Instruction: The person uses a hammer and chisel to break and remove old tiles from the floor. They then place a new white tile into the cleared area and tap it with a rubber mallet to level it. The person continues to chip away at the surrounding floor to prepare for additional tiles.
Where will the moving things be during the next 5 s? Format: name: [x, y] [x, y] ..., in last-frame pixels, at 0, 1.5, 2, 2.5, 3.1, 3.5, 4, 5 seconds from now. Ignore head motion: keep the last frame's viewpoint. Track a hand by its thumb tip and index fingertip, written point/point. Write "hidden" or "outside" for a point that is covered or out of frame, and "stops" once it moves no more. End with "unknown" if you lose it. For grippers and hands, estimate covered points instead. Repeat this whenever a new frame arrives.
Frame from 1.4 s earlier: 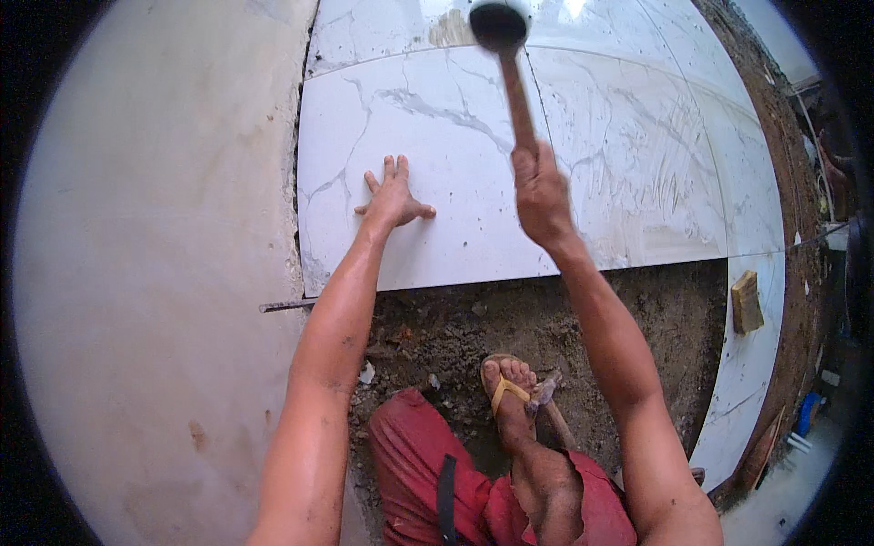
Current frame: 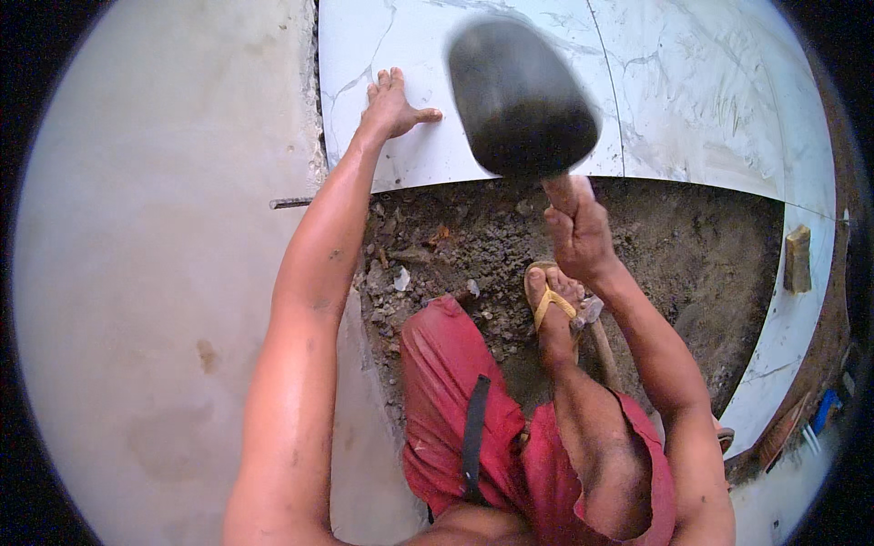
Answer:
black rubber mallet with wooden handle: [533, 123] [526, 15] outside [553, 168] [444, 50] [468, 49] [459, 50] [473, 50]
dirty yellow sponge: [798, 259] [798, 259] [798, 259] [798, 259] [793, 131] outside outside outside
left hand: [435, 113]/[395, 66] [443, 69]/[390, 40] [427, 69]/[376, 42] [529, 114]/[542, 145] [426, 20]/[453, 38] [459, 26]/[473, 42] [451, 36]/[467, 49] [459, 31]/[474, 46]
right hand: [552, 204]/[554, 187] [563, 69]/[573, 78] [570, 91]/[566, 110] [671, 220]/[669, 204] [790, 150]/[795, 145] outside outside outside

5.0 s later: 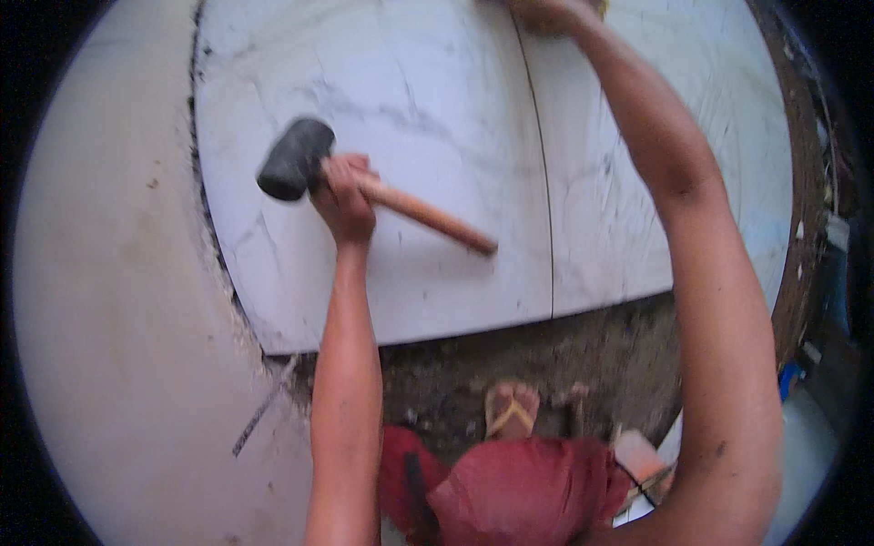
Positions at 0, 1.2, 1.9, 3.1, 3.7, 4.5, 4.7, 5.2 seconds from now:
black rubber mallet with wooden handle: [358, 184] [650, 98] [443, 99] [642, 203] [453, 90] [457, 164] [186, 192] [233, 136]
dirty yellow sponge: [598, 8] [699, 220] stops
left hand: [334, 165]/[359, 170] [402, 129]/[338, 99] [374, 153]/[303, 106] [386, 237]/[339, 205] [381, 237]/[336, 202] [385, 206]/[330, 167] [348, 196]/[303, 161] [332, 196]/[278, 172]
right hand: [518, 2]/[518, 0] [607, 222]/[561, 201] [480, 197]/[483, 191] [546, 310]/[529, 285] [488, 239]/[484, 234] [460, 237]/[428, 257] [331, 317]/[336, 311] [343, 280]/[369, 266]

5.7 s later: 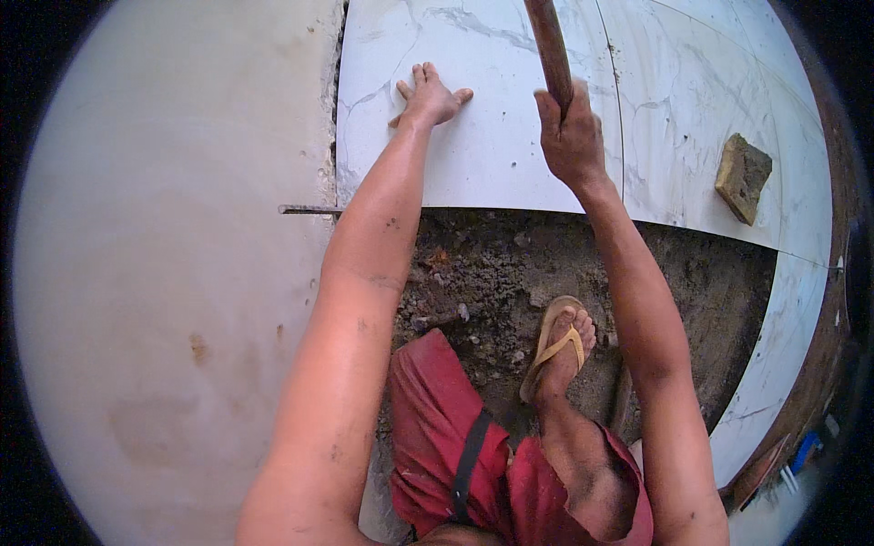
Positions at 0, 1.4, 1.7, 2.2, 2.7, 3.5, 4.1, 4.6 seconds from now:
black rubber mallet with wooden handle: [546, 34] [587, 73] [594, 112] [575, 90] [589, 71] [783, 232] [715, 176] [792, 129]
left hand: [474, 95]/[428, 67] [474, 49]/[440, 28] [521, 173]/[500, 132] [480, 217]/[472, 179] [495, 176]/[486, 138] [612, 199]/[624, 167] [620, 172]/[624, 129] [635, 122]/[628, 81]
right hand: [545, 96]/[559, 103] [600, 136]/[607, 147] [605, 183]/[611, 192] [594, 230]/[605, 211] [592, 195]/[604, 182] [763, 246]/[755, 220] [701, 213]/[696, 214] [759, 142]/[758, 143]

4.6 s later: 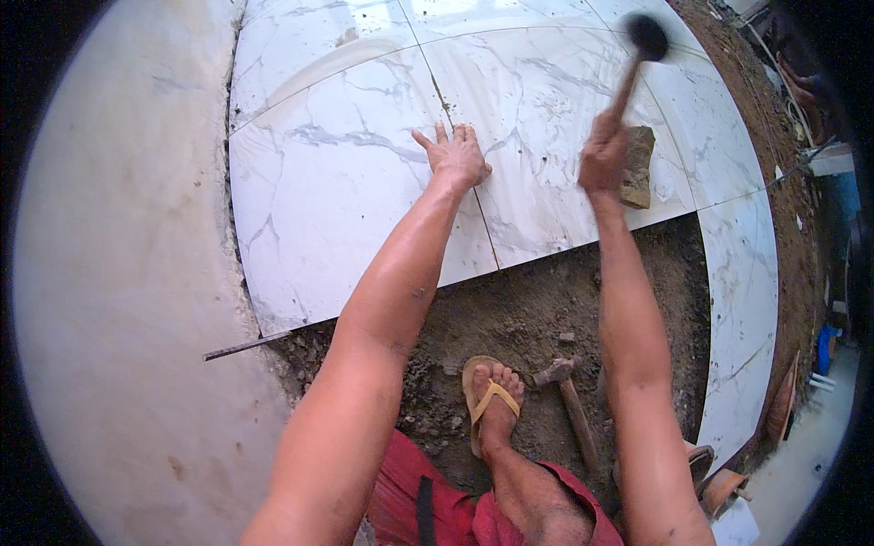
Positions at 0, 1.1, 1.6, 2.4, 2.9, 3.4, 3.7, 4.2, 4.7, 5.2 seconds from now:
black rubber mallet with wooden handle: [630, 76] [303, 142] [346, 202] hidden hidden [317, 283] stops
metal chisel: [371, 409] [371, 409] [371, 409] [377, 401] outside outside outside outside hidden hidden
left hand: [476, 166]/[458, 129] [327, 212]/[292, 192] [332, 281]/[319, 251] [379, 413]/[372, 403] outside outside outside outside outside unknown
right hand: [596, 117]/[600, 116] [369, 210]/[382, 205] [386, 225]/[390, 202] [580, 375]/[589, 351] [598, 435]/[597, 420] outside outside unknown

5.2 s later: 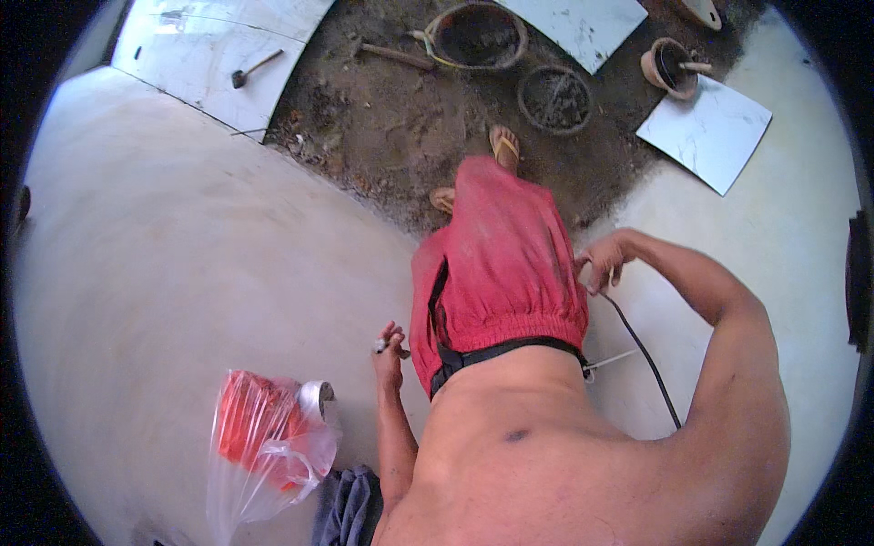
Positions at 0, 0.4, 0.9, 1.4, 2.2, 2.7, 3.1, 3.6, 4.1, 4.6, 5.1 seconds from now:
steel hammer with wooden handle: [392, 55] [392, 55] [392, 55] [392, 55] [392, 55] [392, 55] [392, 55] [392, 55] [392, 55] [388, 38] [333, 113]
metal chisel: [384, 344] [398, 314] [403, 258] [414, 263] [437, 269] [455, 275] [387, 294] [360, 253] [299, 193] [291, 161] [293, 159]
left hand: [400, 335]/[392, 323] [411, 307]/[408, 294] [418, 259]/[414, 245] [424, 268]/[423, 259] [457, 257]/[456, 261] [472, 268]/[472, 261] [410, 307]/[406, 308] [368, 263]/[368, 257] [307, 178]/[312, 188] [301, 158]/[298, 159] [300, 158]/[297, 159]
right hand: [591, 296]/[579, 287] [589, 362]/[580, 339] [552, 272]/[551, 248] [406, 179]/[408, 166] [597, 151]/[586, 164] [615, 112]/[615, 115] [563, 175]/[577, 168] [470, 202]/[484, 192] [399, 59]/[399, 53] [398, 48]/[401, 37] [344, 127]/[346, 121]

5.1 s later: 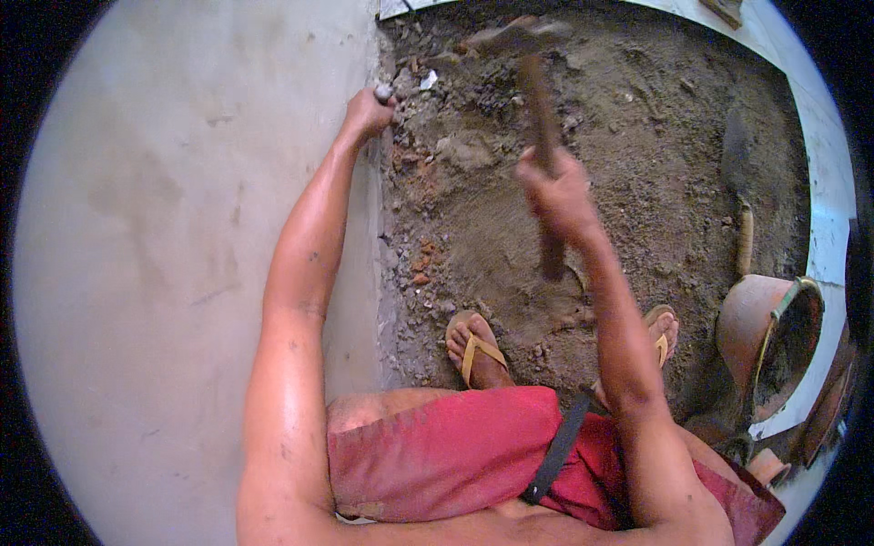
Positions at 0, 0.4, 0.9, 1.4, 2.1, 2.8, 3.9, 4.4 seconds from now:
steel hammer with wooden handle: [541, 123] [502, 55] [458, 102] [456, 140] [441, 114] [470, 106] [460, 161] [539, 117]
metal chisel: [384, 96] [382, 97] [385, 94] [385, 96] [385, 92] [389, 99] [389, 107] [368, 60]
left hand: [394, 107]/[389, 103] [396, 106]/[386, 106] [395, 103]/[385, 102] [399, 104]/[389, 102] [395, 109]/[393, 102] [399, 124]/[392, 117] [396, 120]/[396, 110] [384, 63]/[376, 55]
right hand: [525, 170]/[536, 162] [458, 51]/[480, 30] [440, 120]/[457, 96] [453, 162]/[461, 145] [434, 136]/[447, 118] [454, 129]/[467, 112] [461, 182]/[469, 165] [511, 134]/[530, 114]

